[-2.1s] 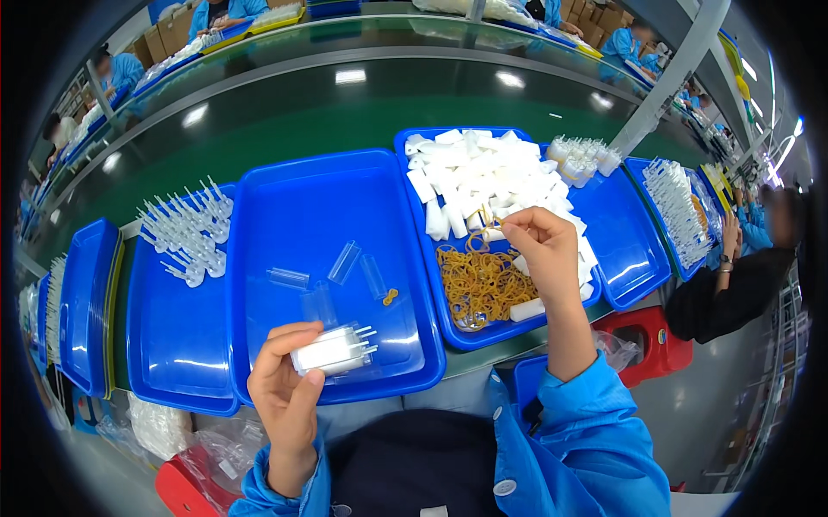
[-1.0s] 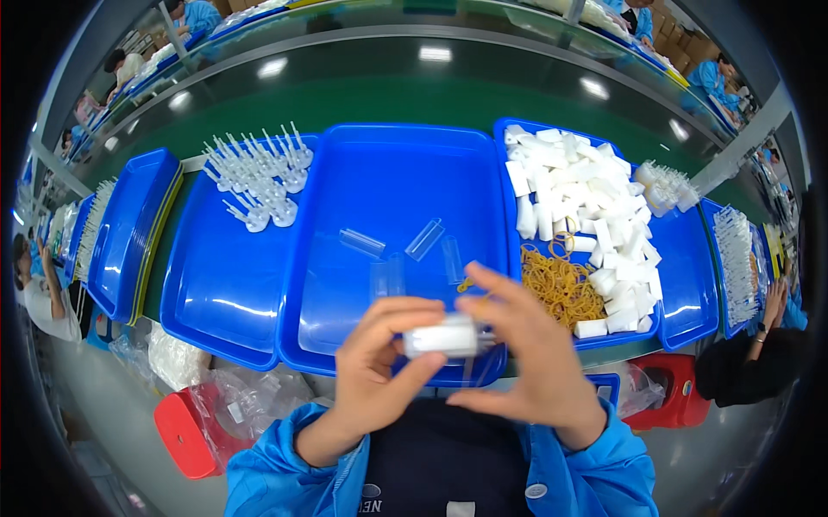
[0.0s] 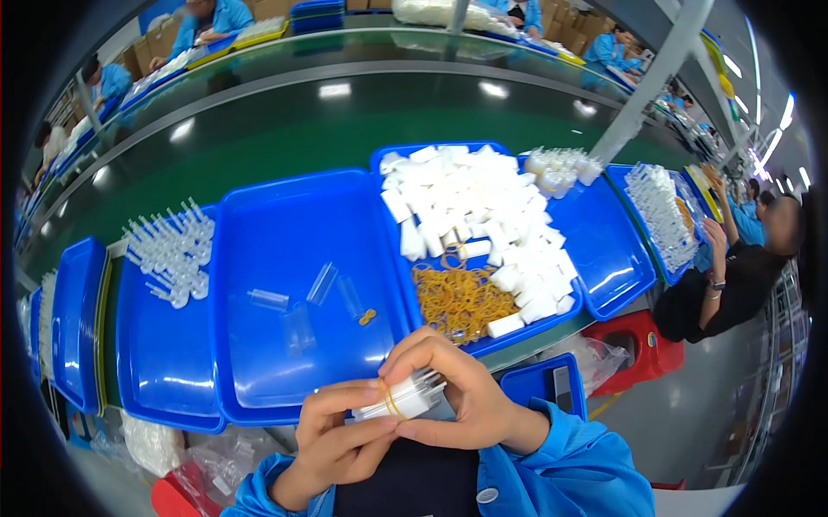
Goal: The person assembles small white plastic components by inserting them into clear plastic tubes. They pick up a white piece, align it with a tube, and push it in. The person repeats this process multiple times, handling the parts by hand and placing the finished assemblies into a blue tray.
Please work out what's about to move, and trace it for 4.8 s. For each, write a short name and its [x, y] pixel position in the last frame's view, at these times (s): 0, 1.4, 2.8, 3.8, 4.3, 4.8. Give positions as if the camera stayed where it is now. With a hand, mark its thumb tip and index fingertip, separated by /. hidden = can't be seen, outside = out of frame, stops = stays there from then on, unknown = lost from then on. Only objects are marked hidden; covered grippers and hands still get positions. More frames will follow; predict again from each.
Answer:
bunch of white pronged parts: [171, 275] [180, 303] [179, 357] [177, 342] stops
white pronged base: hidden hidden hidden [164, 383] [335, 385] [348, 388]
white plastic sleeve piece: hidden hidden hidden [477, 241] [429, 343] [405, 363]
left hand: [396, 425]/[396, 424] [129, 261]/[160, 293] [128, 311]/[163, 314] [174, 400]/[143, 361] [353, 404]/[326, 358] [366, 407]/[340, 358]
right hand: [396, 423]/[393, 368] [632, 199]/[632, 177] [523, 287]/[520, 276] [488, 248]/[482, 233] [447, 343]/[448, 334] [420, 368]/[415, 351]

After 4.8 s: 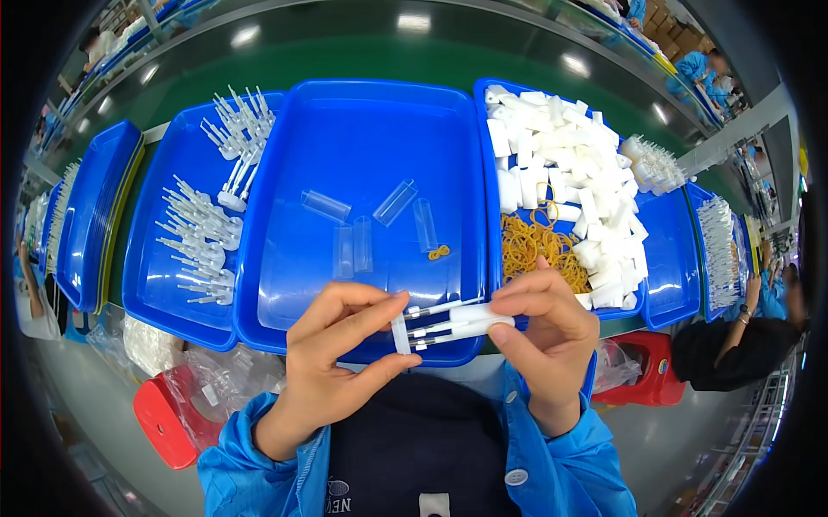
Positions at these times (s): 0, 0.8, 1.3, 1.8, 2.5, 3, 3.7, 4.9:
white pronged base: [404, 332] [423, 342] [390, 322] [396, 316] [395, 320] [408, 331] [384, 324] [381, 317]
white plastic sleeve piece: [480, 319] [461, 341] [425, 341] [439, 322] [435, 329] [450, 344] [427, 332] [424, 328]
white plastic sleeve piece: hidden hidden hidden [604, 240] [477, 303] [453, 326] [421, 316] [420, 315]
left hand: [415, 359]/[406, 296] [434, 371]/[427, 305] [396, 347]/[392, 303] [413, 345]/[402, 285] [412, 348]/[396, 284] [423, 363]/[411, 295] [403, 353]/[390, 292] [391, 342]/[382, 289]
right hand: [493, 329]/[496, 308] [452, 352]/[457, 333] [637, 258]/[642, 239] [609, 252]/[612, 232] [492, 307]/[492, 287] [470, 339]/[470, 309] [605, 264]/[605, 242] [602, 266]/[600, 245]

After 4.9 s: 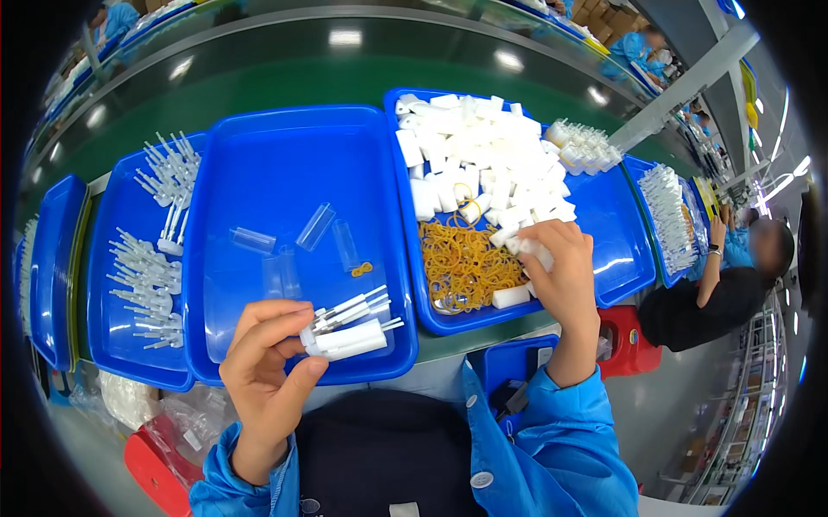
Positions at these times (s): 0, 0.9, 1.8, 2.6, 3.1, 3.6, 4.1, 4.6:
white pronged base: [312, 340] [328, 343] [334, 346] [316, 340] [314, 340] [318, 339] [332, 343] [335, 346]
white plastic sleeve piece: [348, 333] [365, 339] hidden hidden hidden hidden hidden hidden
white plastic sleeve piece: [534, 249] [402, 312] [391, 330] [349, 331] [349, 341] [357, 342] [366, 342] [373, 346]
white plastic sleeve piece: hidden hidden hidden hidden [518, 232] [433, 293] [396, 310] [380, 322]
left hand: [327, 362]/[308, 314] [349, 366]/[324, 312] [350, 371]/[328, 315] [334, 363]/[312, 312] [330, 360]/[312, 320] [339, 365]/[312, 311] [346, 364]/[324, 315] [353, 367]/[332, 317]
right hand: [537, 256]/[531, 236] [420, 307]/[427, 285] [413, 338]/[412, 304] [533, 252]/[524, 236] [524, 242]/[521, 228] [457, 288]/[463, 260] [421, 302]/[420, 286] [404, 324]/[409, 306]

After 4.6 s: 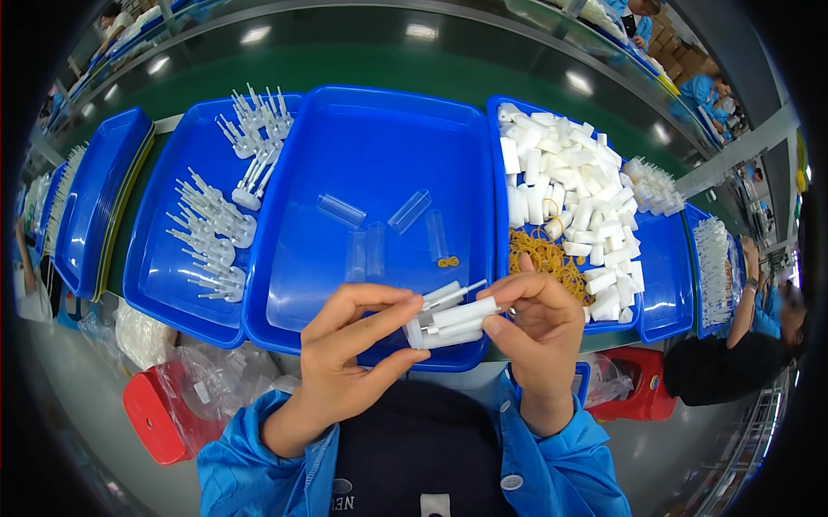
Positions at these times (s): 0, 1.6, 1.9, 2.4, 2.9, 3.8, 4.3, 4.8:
white pronged base: [414, 331] [400, 321] [405, 327] [411, 334] [407, 336] [351, 312] [382, 324] [371, 322]
white plastic sleeve piece: [464, 315] [441, 331] [443, 336] [448, 340] [432, 337] [397, 328] hidden hidden
white plastic sleeve piece: hidden [572, 327] [538, 303] [478, 318] [440, 333] [390, 306] [420, 315] [413, 317]
clear plastic tube: [437, 237] [437, 237] [437, 237] [437, 237] [437, 237] [494, 287] [473, 297] [507, 309]
left hand: [425, 355]/[421, 302] [409, 349]/[402, 287] [413, 353]/[411, 297] [416, 353]/[417, 302] [420, 357]/[415, 299] [375, 336]/[373, 288] [406, 347]/[409, 304] [402, 342]/[405, 302]
right hand: [486, 321]/[496, 305] [568, 329]/[572, 320] [552, 308]/[555, 293] [492, 327]/[497, 303] [456, 347]/[461, 329] [481, 311]/[506, 280] [461, 317]/[476, 288] [513, 313]/[532, 282]

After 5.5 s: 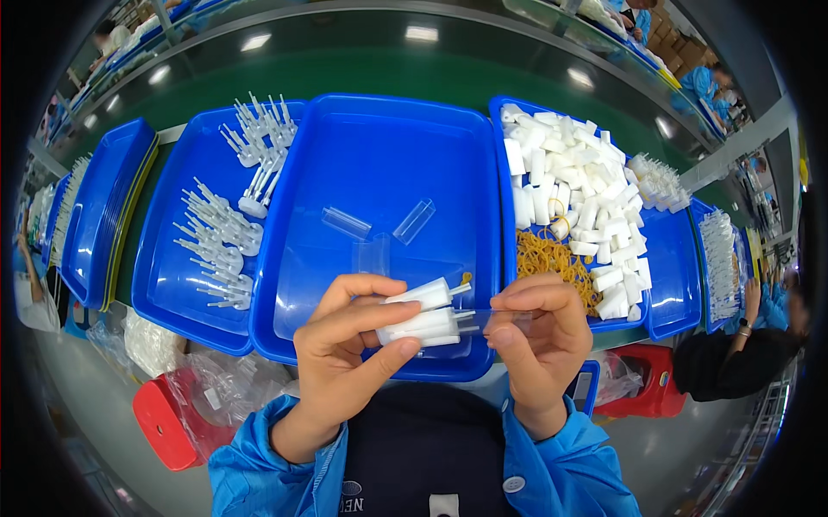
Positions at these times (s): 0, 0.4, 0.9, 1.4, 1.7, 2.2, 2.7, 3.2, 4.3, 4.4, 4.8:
white pronged base: [384, 328] [383, 320] [379, 321] [397, 324] [410, 332] [304, 291] [364, 321] [377, 330] [385, 322] [390, 327] [410, 336]
white plastic sleeve piece: [422, 321] [419, 302] [413, 301] [426, 296] [433, 298] [332, 261] [399, 303] [414, 309] [420, 307] [425, 311] [437, 305]
clear plastic tube: [498, 322] [487, 320] [479, 311] [481, 278] [453, 296] [360, 272] hidden hidden hidden hidden hidden
clear plastic tube: hidden hidden hidden hidden hidden hidden [506, 295] [494, 305] [486, 313] [478, 312] [483, 283]
left hand: [419, 352]/[414, 307] [419, 343]/[418, 310] [417, 341]/[416, 307] [420, 341]/[431, 296] [422, 335]/[418, 292] [333, 299]/[308, 246] [389, 339]/[380, 294] [405, 350]/[399, 304] [412, 348]/[430, 319] [417, 351]/[432, 321] [428, 346]/[417, 294]
right hand: [487, 330]/[509, 301] [482, 328]/[504, 298] [478, 315]/[501, 285] [451, 306]/[505, 233] [418, 337]/[475, 253] [401, 354]/[404, 314] [533, 296]/[518, 277] [528, 290]/[520, 279] [500, 305]/[504, 292] [497, 302]/[503, 285] [442, 323]/[515, 250]

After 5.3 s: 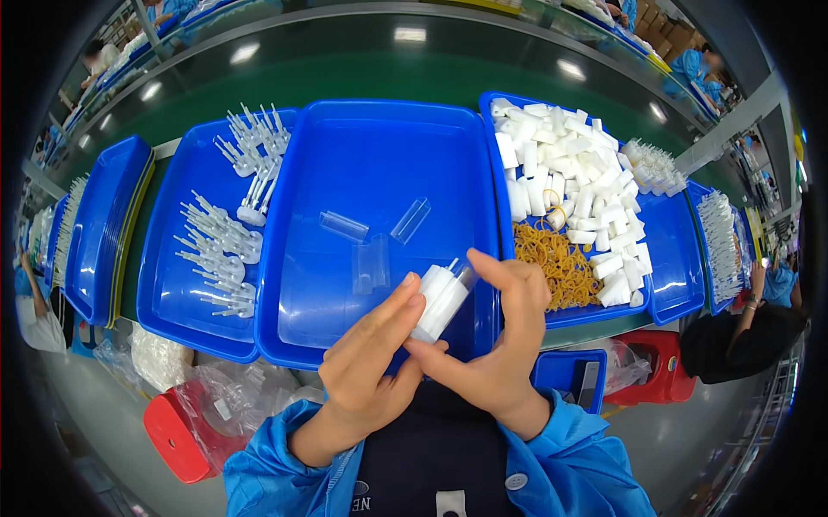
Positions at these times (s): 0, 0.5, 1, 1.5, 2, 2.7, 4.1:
white pronged base: [419, 331] [313, 306] [353, 315] [371, 321] [380, 321] [393, 323] [316, 242]
white plastic sleeve piece: [439, 299] [340, 274] [389, 296] [408, 303] [414, 301] [422, 300] [348, 232]
clear plastic tube: [457, 291] [364, 273] hidden hidden hidden hidden hidden
clear plastic tube: [411, 220] [411, 220] [483, 230] [484, 292] [485, 295] [473, 279] [362, 244]
left hand: [427, 338]/[417, 295] [346, 315]/[312, 264] [380, 332]/[367, 280] [399, 340]/[391, 293] [404, 339]/[402, 296] [416, 336]/[413, 288] [337, 258]/[332, 216]
right hand: [418, 340]/[476, 255] [441, 252]/[422, 193] [490, 250]/[475, 221] [491, 289]/[491, 274] [484, 293]/[487, 278] [472, 283]/[491, 256] [405, 316]/[395, 280]

